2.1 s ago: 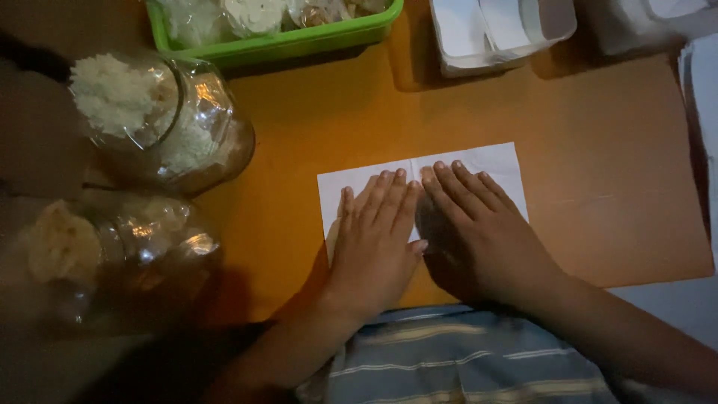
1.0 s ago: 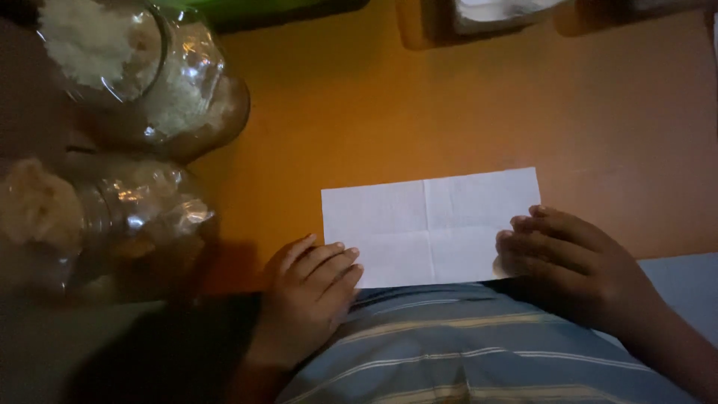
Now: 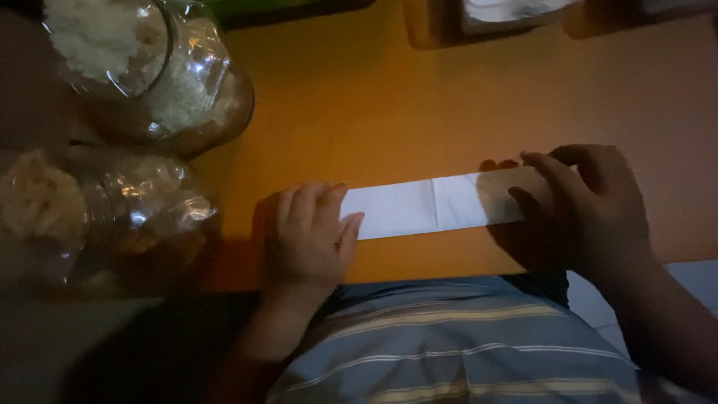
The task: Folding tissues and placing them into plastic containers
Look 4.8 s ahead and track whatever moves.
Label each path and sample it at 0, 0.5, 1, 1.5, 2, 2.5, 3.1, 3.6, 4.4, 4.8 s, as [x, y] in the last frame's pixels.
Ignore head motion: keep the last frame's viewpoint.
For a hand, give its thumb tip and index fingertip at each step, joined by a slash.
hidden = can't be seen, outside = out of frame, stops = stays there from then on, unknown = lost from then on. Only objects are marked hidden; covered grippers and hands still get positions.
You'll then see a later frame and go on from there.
white paper tissue: [435, 205] [441, 199] [439, 205] [435, 210] [439, 202] [439, 205] [438, 205] [430, 208] [490, 199] [484, 201]
left hand: [359, 214]/[345, 188] [447, 282]/[433, 208] [374, 246]/[344, 185] [357, 221]/[354, 209] [339, 203]/[353, 210] [424, 236]/[424, 195] [377, 234]/[354, 184] [350, 207]/[332, 195] [462, 208]/[463, 181] [419, 218]/[421, 192]
right hand: [520, 193]/[533, 152] [438, 271]/[435, 201] [524, 226]/[538, 165] [499, 229]/[487, 206] [528, 219]/[522, 186] [484, 267]/[472, 185] [490, 250]/[510, 170] [454, 270]/[445, 204] [450, 265]/[445, 222] [450, 265]/[445, 212]

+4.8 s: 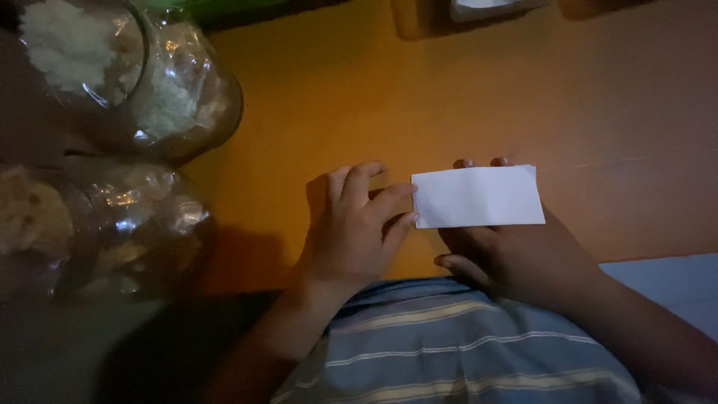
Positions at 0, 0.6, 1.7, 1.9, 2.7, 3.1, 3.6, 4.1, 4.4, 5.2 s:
white paper tissue: [477, 196] [477, 190] [472, 185] [471, 186] [463, 197] outside outside outside outside outside
left hand: [409, 215]/[411, 188] [413, 215]/[412, 188] [401, 218]/[413, 172] [404, 215]/[409, 169] [422, 191]/[428, 181] outside outside outside outside outside
right hand: [444, 263]/[436, 209] [523, 223]/[544, 190] [431, 263]/[409, 217] [432, 265]/[408, 226] [443, 233]/[447, 163] [549, 15]/outside outside outside outside [557, 20]/outside

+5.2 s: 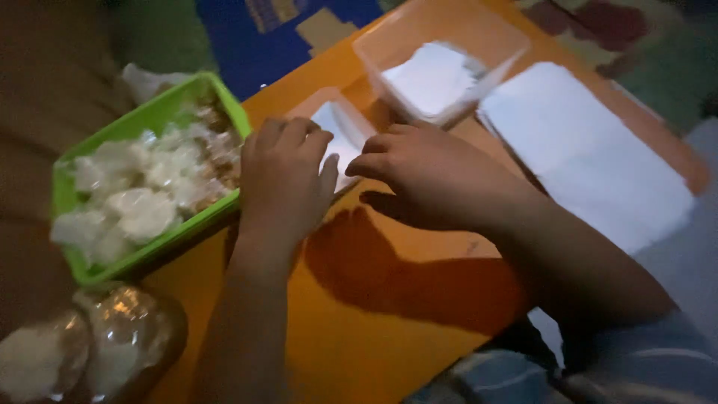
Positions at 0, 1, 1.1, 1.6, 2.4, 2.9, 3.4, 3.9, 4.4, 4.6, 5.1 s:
white paper tissue: [339, 140] [319, 154] stops
white paper tissue: [583, 157] [582, 145] [582, 147] [584, 162] [380, 297] [357, 314] [359, 311] [360, 311] [380, 353] [376, 350] [367, 336]
left hand: [332, 162]/[328, 142] [567, 208]/[574, 159] [565, 203]/[569, 151] [496, 172]/[525, 163] [322, 365]/[325, 355] [331, 385]/[315, 359] [356, 354]/[315, 306] outside/[298, 355] outside outside [289, 385]/[285, 387]
right hand: [364, 201]/[362, 181] [592, 217]/[592, 203] [597, 218]/[595, 205] [644, 208]/[628, 192] [466, 276]/[435, 267] [434, 299]/[409, 266] [382, 341]/[362, 283] [456, 335]/[418, 275] [478, 370]/[454, 345] [481, 345]/[467, 327] [435, 283]/[414, 270]

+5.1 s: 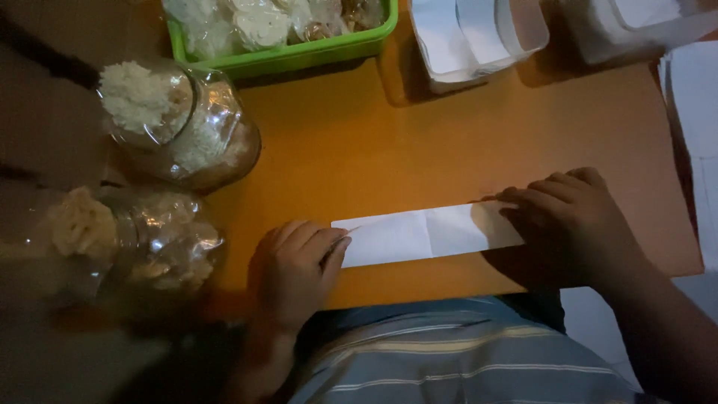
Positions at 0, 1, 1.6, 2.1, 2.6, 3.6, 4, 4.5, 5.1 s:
white paper tissue: [429, 233] [425, 230] [414, 207] [409, 195] [401, 170] [397, 169] [434, 157] stops
left hand: [347, 239]/[343, 239] [392, 277]/[379, 212] [358, 232]/[345, 184] [373, 205]/[367, 147] [357, 191]/[349, 165] [381, 162]/[378, 148] [375, 172]/[378, 164] [395, 192]/[391, 167] [382, 194]/[392, 158]
right hand: [516, 216]/[502, 195] [473, 266]/[474, 202] [476, 253]/[463, 190] [463, 202]/[450, 171] [433, 186]/[430, 163] [423, 208]/[412, 177] [421, 199]/[418, 185] [469, 149]/[469, 103] [405, 223]/[387, 175]

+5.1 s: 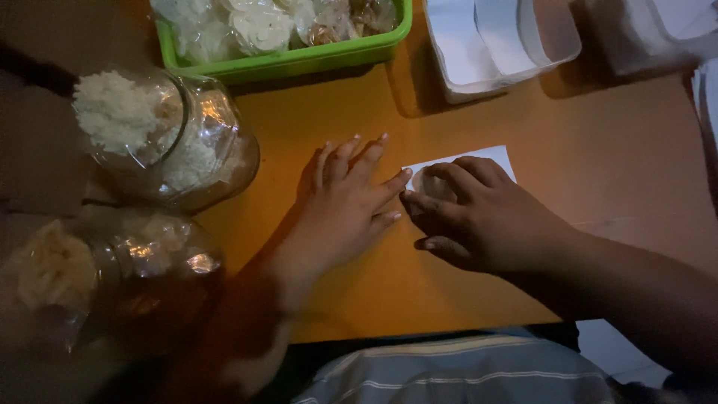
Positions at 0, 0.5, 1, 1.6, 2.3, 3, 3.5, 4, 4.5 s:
white paper tissue: [458, 174] [457, 175] [455, 180] [460, 175] [466, 175] [454, 169] outside outside [525, 12]
left hand: [397, 214]/[408, 175] [407, 226]/[413, 176] [403, 221]/[397, 158] [410, 270]/[423, 199] [415, 232]/[421, 179] [410, 178]/[411, 153] outside outside outside
right hand: [423, 248]/[405, 196] [426, 262]/[408, 200] [433, 274]/[408, 209] [463, 281]/[452, 194] [532, 200]/[511, 157] [487, 182]/[503, 155] [587, 52]/[600, 31] [537, 62]/[551, 41] [525, 70]/[536, 64]

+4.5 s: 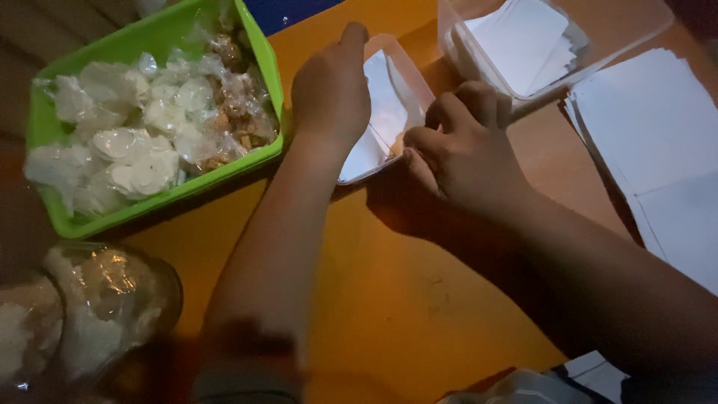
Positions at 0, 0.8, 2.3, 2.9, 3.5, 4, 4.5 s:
white paper tissue: [379, 110] [392, 108] [213, 335] [213, 335] [213, 335] hidden hidden
white paper tissue: [659, 174] [659, 174] [460, 139] [451, 185] [408, 305] [372, 322] [381, 323]
left hand: [355, 70]/[363, 45] [371, 101]/[371, 89] [475, 224]/[471, 158] [360, 208]/[405, 194] [364, 361]/[369, 345] [318, 399]/[323, 395] [381, 379]/[356, 335]
right hand: [403, 151]/[413, 142] [409, 160]/[406, 130] [501, 229]/[504, 182] [501, 261]/[500, 226] [529, 313]/[510, 296] [481, 345]/[438, 314] [415, 369]/[388, 312]

